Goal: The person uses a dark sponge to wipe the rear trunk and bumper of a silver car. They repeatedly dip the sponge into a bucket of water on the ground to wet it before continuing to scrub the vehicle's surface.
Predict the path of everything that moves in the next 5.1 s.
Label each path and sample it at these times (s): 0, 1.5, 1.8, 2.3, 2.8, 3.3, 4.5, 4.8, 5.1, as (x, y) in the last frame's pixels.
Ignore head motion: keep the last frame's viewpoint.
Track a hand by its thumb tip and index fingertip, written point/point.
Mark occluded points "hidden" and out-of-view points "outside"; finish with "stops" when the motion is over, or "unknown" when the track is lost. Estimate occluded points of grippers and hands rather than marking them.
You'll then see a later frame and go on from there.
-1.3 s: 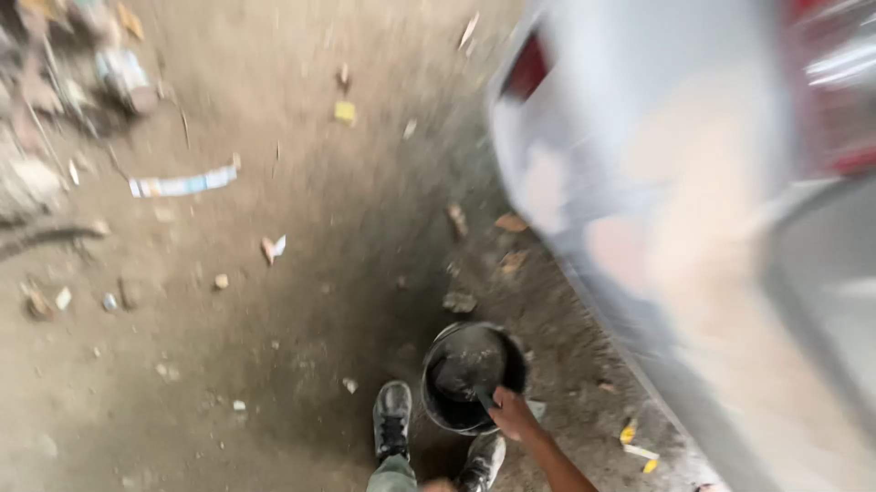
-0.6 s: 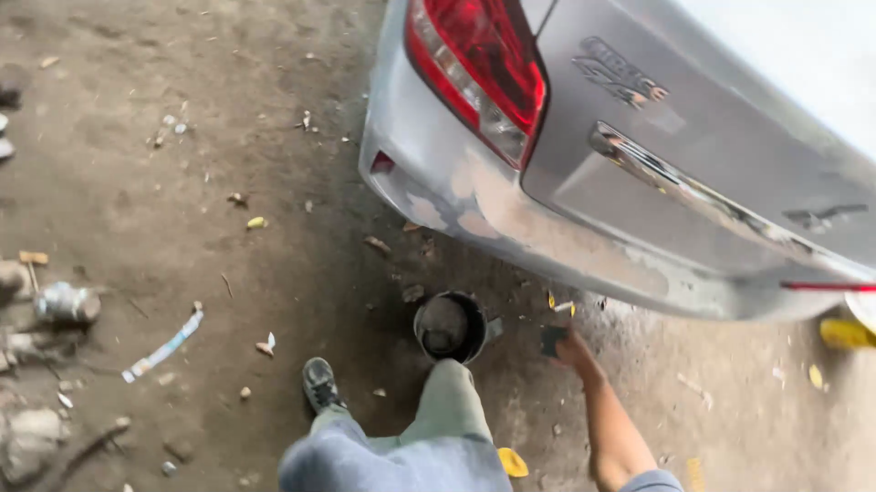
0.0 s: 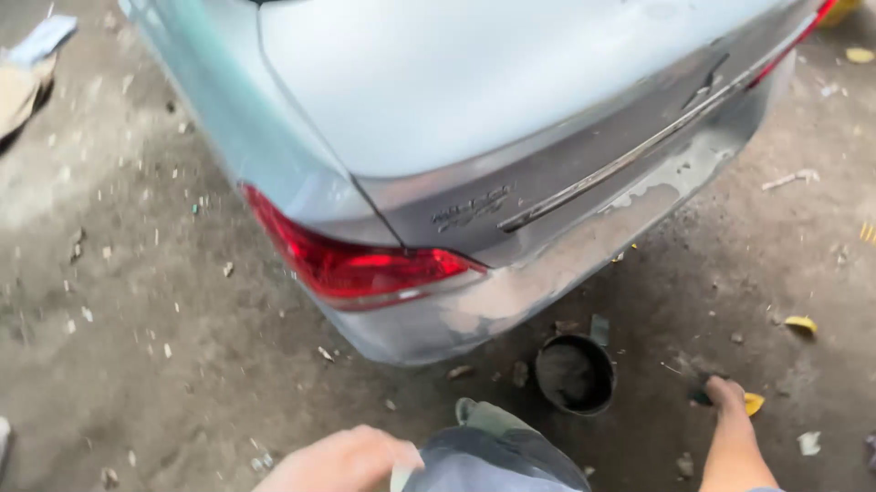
dark sanding sponge pad: (704, 390) (585, 167) (580, 154) (639, 121) (644, 115) (668, 94) (665, 84) (615, 103) (551, 122)
right hand: (700, 378)/(695, 382) (585, 162)/(606, 155) (565, 163)/(600, 152) (630, 125)/(656, 117) (634, 121)/(658, 109) (661, 96)/(685, 85) (656, 88)/(683, 72) (602, 113)/(641, 91) (533, 138)/(579, 113)

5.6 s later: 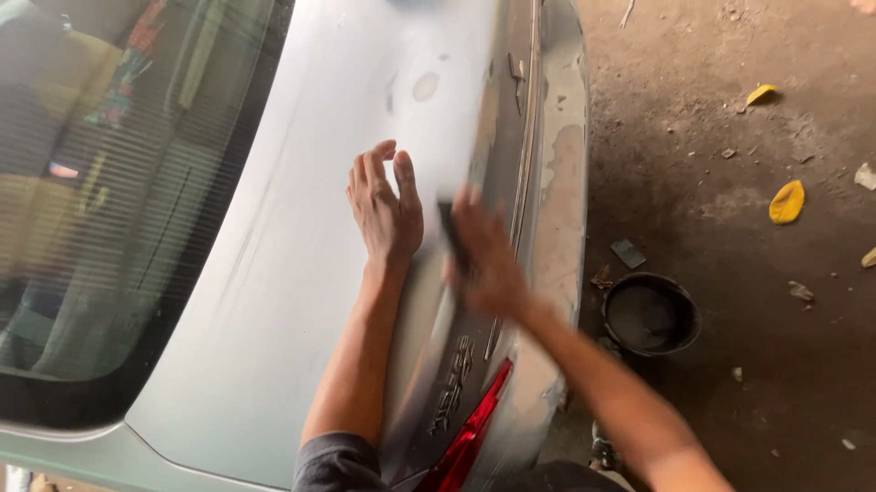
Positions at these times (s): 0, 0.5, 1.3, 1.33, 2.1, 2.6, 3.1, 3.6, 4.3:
dark sanding sponge pad: (453, 235) (457, 187) (399, 292) (397, 293) (444, 330) (400, 407) (383, 426) (400, 401) (394, 414)
left hand: (401, 156)/(392, 145) (318, 261)/(317, 251) (269, 316)/(266, 301) (267, 316)/(266, 301) (249, 297)/(264, 287) (253, 292)/(266, 285) (259, 301)/(271, 299) (259, 303)/(270, 301) (249, 310)/(260, 310)
right hand: (447, 263)/(461, 204) (449, 234)/(463, 183) (383, 324)/(417, 274) (378, 333)/(412, 282) (415, 339)/(435, 329) (372, 411)/(393, 403) (355, 432)/(377, 415) (371, 412)/(397, 389) (365, 430)/(388, 399)

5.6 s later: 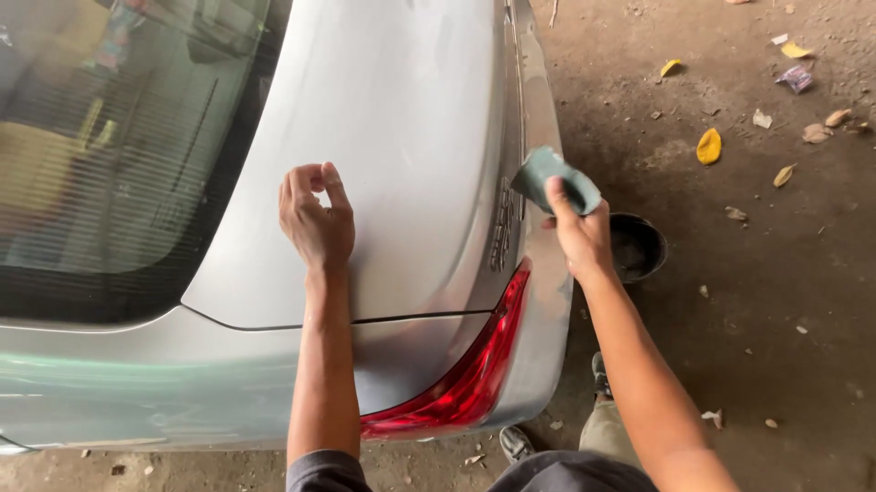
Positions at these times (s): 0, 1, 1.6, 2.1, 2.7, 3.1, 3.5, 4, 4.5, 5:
dark sanding sponge pad: (554, 183) (497, 209) (494, 176) (481, 220) (480, 244) (487, 222) (485, 225) (488, 264) (478, 283) (555, 291)
left hand: (325, 163)/(325, 177) (337, 162)/(336, 176) (341, 167)/(337, 179) (337, 175)/(334, 186) (351, 162)/(346, 174) (354, 159)/(349, 171) (354, 152)/(349, 164) (358, 149)/(352, 162) (356, 152)/(352, 164) (350, 159)/(348, 168)
right hand: (556, 178)/(548, 173) (491, 231)/(505, 189) (484, 202)/(503, 165) (478, 243)/(489, 200) (471, 287)/(482, 242) (474, 254)/(488, 211) (476, 248)/(498, 201) (481, 292)/(492, 244) (479, 322)/(489, 275) (538, 300)/(543, 289)

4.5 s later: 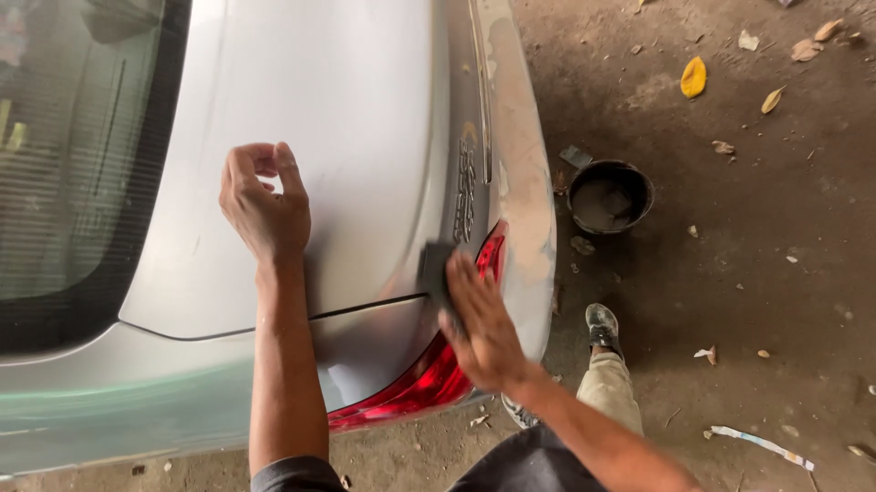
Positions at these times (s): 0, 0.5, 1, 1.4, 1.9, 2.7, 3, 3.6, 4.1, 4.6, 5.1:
dark sanding sponge pad: (439, 280) (527, 279) (464, 275) (432, 265) (450, 272) (448, 276) (488, 238) (450, 273) (459, 268) (460, 255) (457, 253)
left hand: (280, 145)/(277, 158) (276, 152)/(276, 164) (277, 151)/(273, 166) (275, 151)/(271, 164) (277, 151)/(273, 164) (277, 142)/(274, 154) (271, 148)/(268, 160) (272, 139)/(268, 150) (277, 133)/(272, 144) stops
right hand: (443, 324)/(451, 270) (510, 291)/(514, 278) (467, 291)/(457, 259) (450, 286)/(441, 244) (454, 280)/(443, 243) (454, 293)/(453, 262) (490, 254)/(478, 224) (446, 275)/(444, 254) (456, 272)/(455, 246) (453, 271)/(453, 241) (452, 264)/(450, 233)

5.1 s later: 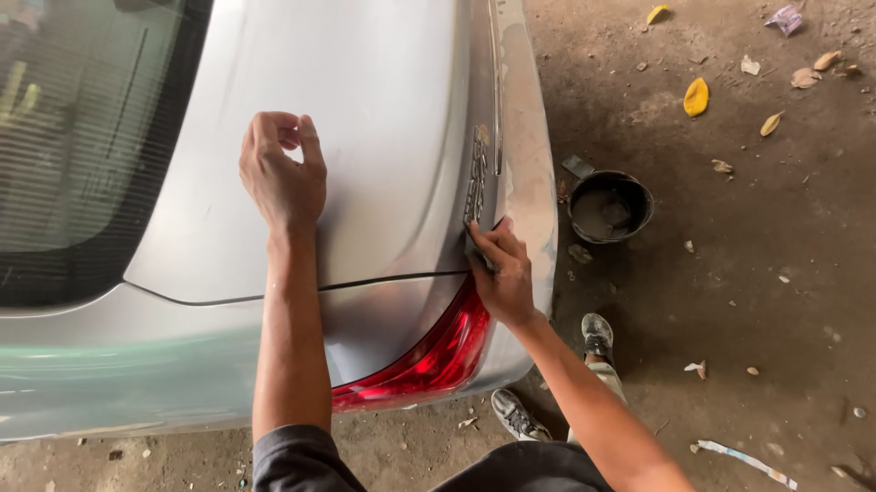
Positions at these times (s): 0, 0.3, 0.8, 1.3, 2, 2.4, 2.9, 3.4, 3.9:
dark sanding sponge pad: (478, 249) (445, 287) (482, 263) (482, 249) (483, 175) (483, 153) (491, 225) (532, 189) (525, 180)
left hand: (303, 120)/(298, 131) (300, 121)/(296, 134) (300, 126)/(297, 137) (308, 123)/(305, 135) (306, 138)/(300, 150) (301, 135)/(297, 147) (299, 131)/(294, 142) (288, 133)/(285, 146) (309, 120)/(306, 133)
right hand: (472, 260)/(472, 228) (452, 284)/(451, 259) (481, 259)/(481, 240) (505, 258)/(490, 221) (501, 201)/(485, 157) (509, 183)/(486, 144) (516, 240)/(491, 208) (516, 192)/(524, 190) (499, 187)/(503, 192)

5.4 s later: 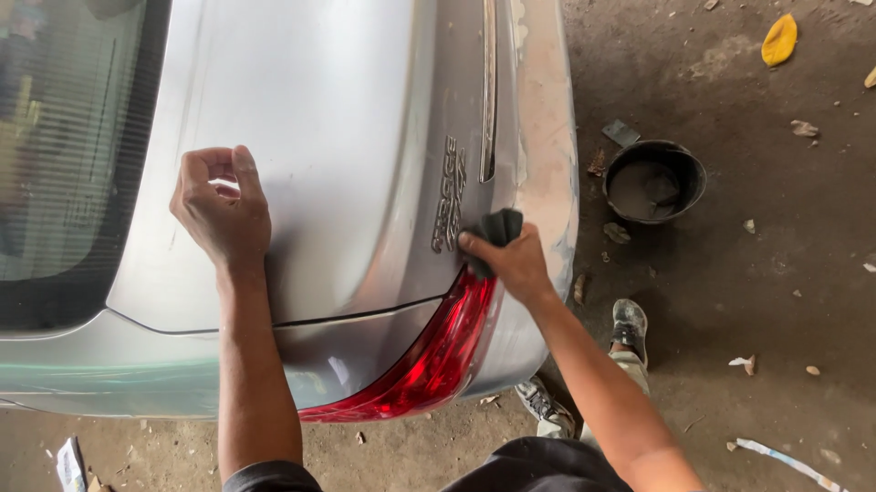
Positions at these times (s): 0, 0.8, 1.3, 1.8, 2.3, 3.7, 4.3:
dark sanding sponge pad: (490, 238) (500, 204) (503, 184) (498, 190) (492, 221) (447, 173) (435, 179)
left hand: (239, 148)/(239, 164) (230, 142)/(222, 162) (213, 168)/(199, 186) (225, 184)/(220, 201) (218, 229)/(217, 243) (299, 338)/(286, 347) (302, 337)/(290, 348)
right hand: (461, 241)/(468, 243) (468, 205)/(489, 216) (471, 191)/(479, 192) (476, 198)/(487, 199) (473, 214)/(481, 208) (429, 199)/(441, 190) (423, 209)/(429, 204)

